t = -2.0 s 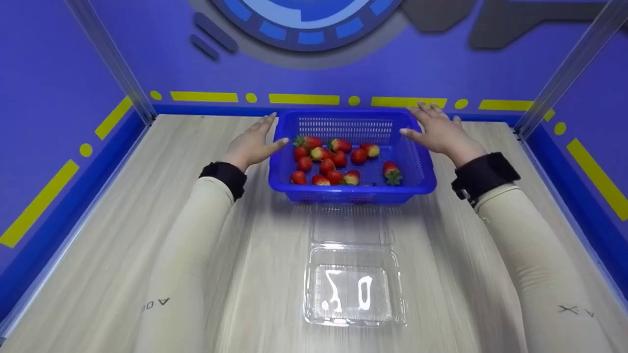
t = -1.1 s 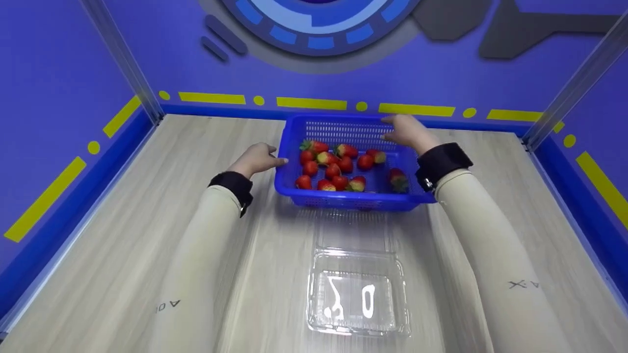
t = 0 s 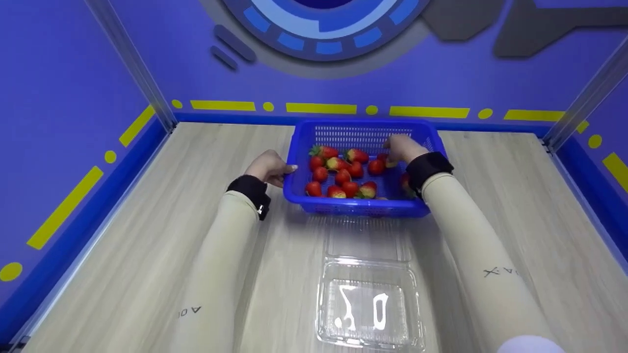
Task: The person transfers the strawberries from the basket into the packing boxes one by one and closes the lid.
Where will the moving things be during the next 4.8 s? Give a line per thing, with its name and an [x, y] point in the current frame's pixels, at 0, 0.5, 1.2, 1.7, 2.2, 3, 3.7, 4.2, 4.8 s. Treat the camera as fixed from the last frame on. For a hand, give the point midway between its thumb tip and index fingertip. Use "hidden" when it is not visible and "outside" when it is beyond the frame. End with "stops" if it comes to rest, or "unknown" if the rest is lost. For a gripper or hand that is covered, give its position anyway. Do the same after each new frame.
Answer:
large red strawberry with yellowish end: [387, 160] [385, 159] [385, 159] [392, 144] [403, 133] [384, 246] [381, 303] [376, 314] [373, 317]
left hand: [297, 176] [297, 175] [297, 174] [296, 173] [303, 157] [321, 268] [327, 289] stops
right hand: [389, 160] [390, 161] [390, 164] [395, 152] [404, 141] [386, 251] [385, 310] [382, 318] [377, 320]

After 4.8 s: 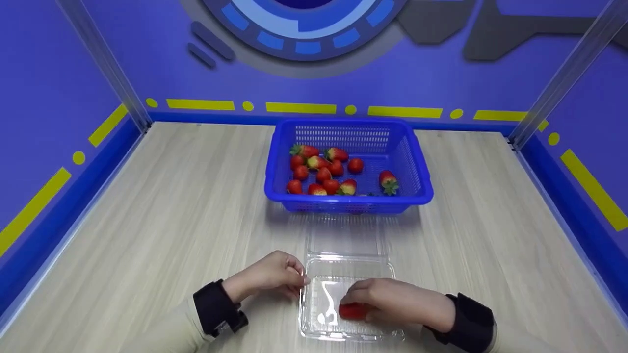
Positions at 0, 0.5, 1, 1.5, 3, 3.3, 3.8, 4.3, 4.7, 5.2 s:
left hand: [310, 287] [310, 286] [311, 283] [300, 260] [274, 146] [274, 151] [278, 162] stops
right hand: [359, 313] [357, 314] [357, 314] [361, 287] [358, 139] [354, 141] [358, 154] [355, 166] [353, 172] [356, 173]

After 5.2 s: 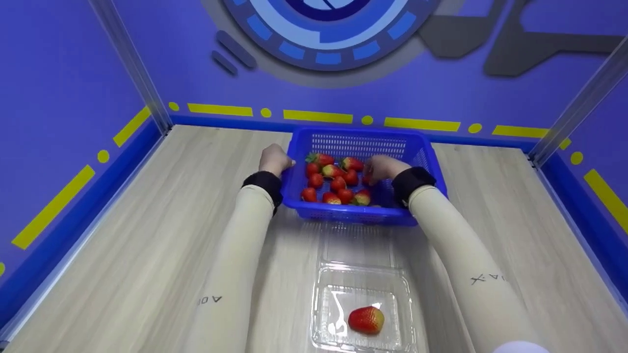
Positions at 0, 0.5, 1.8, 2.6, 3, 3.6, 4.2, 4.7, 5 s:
small round red strawberry: [368, 177] [372, 160] [405, 215] [384, 299] [376, 303] stops
left hand: [294, 164] [293, 167] [321, 215] [321, 303] [321, 303] [322, 303] [320, 304] [314, 274] [299, 196]
right hand: [371, 184] [375, 171] [403, 221] [382, 305] [380, 308] [380, 306] [380, 307] [387, 305] [396, 245]

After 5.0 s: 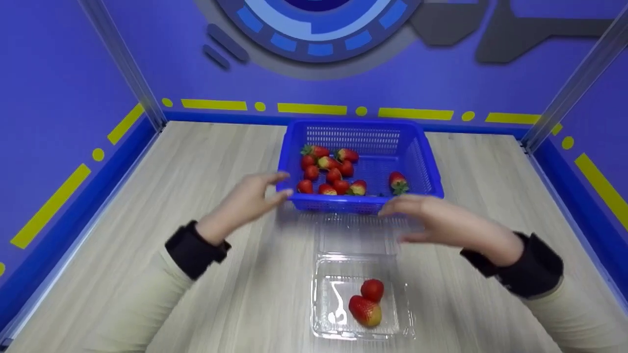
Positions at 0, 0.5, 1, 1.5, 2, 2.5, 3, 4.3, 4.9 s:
red strawberry with pale shoulder and green leaves: [347, 155] [347, 155] [347, 155] [347, 155] [347, 155] [347, 155] [345, 153] [367, 162] [376, 153]
left hand: [295, 188] [285, 155] [289, 162] [291, 166] [291, 162] [290, 166] [292, 164] [291, 161] [299, 161]
right hand: [390, 232] [394, 163] [387, 144] [375, 149] [360, 151] [352, 153] [351, 161] [370, 165] [377, 161]

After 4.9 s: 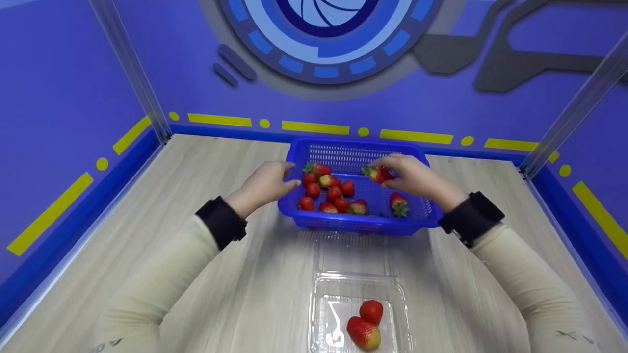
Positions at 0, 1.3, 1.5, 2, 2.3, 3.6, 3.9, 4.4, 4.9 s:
red strawberry with pale shoulder and green leaves: [378, 174] [354, 304] [349, 311] [345, 318] [344, 317] [343, 309] stops
left hand: [302, 178] [316, 294] [318, 296] [319, 298] [320, 297] [320, 295] [316, 284] [295, 195] [293, 159]
right hand: [378, 181] [356, 309] [351, 316] [346, 322] [344, 320] [352, 312] [364, 297] [408, 191] [400, 167]

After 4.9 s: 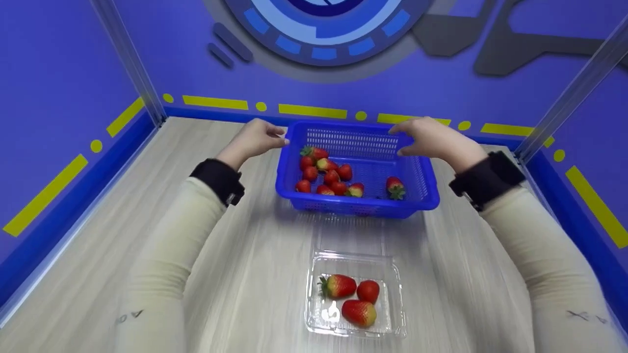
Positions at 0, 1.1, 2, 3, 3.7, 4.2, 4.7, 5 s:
red strawberry with broad green leaves: [394, 187] [394, 187] [390, 186] [375, 144] [364, 158] [362, 223] [355, 283] [355, 285]
left hand: [290, 141] [291, 159] [291, 163] [291, 140] [310, 167] [309, 232] [313, 268] [316, 274]

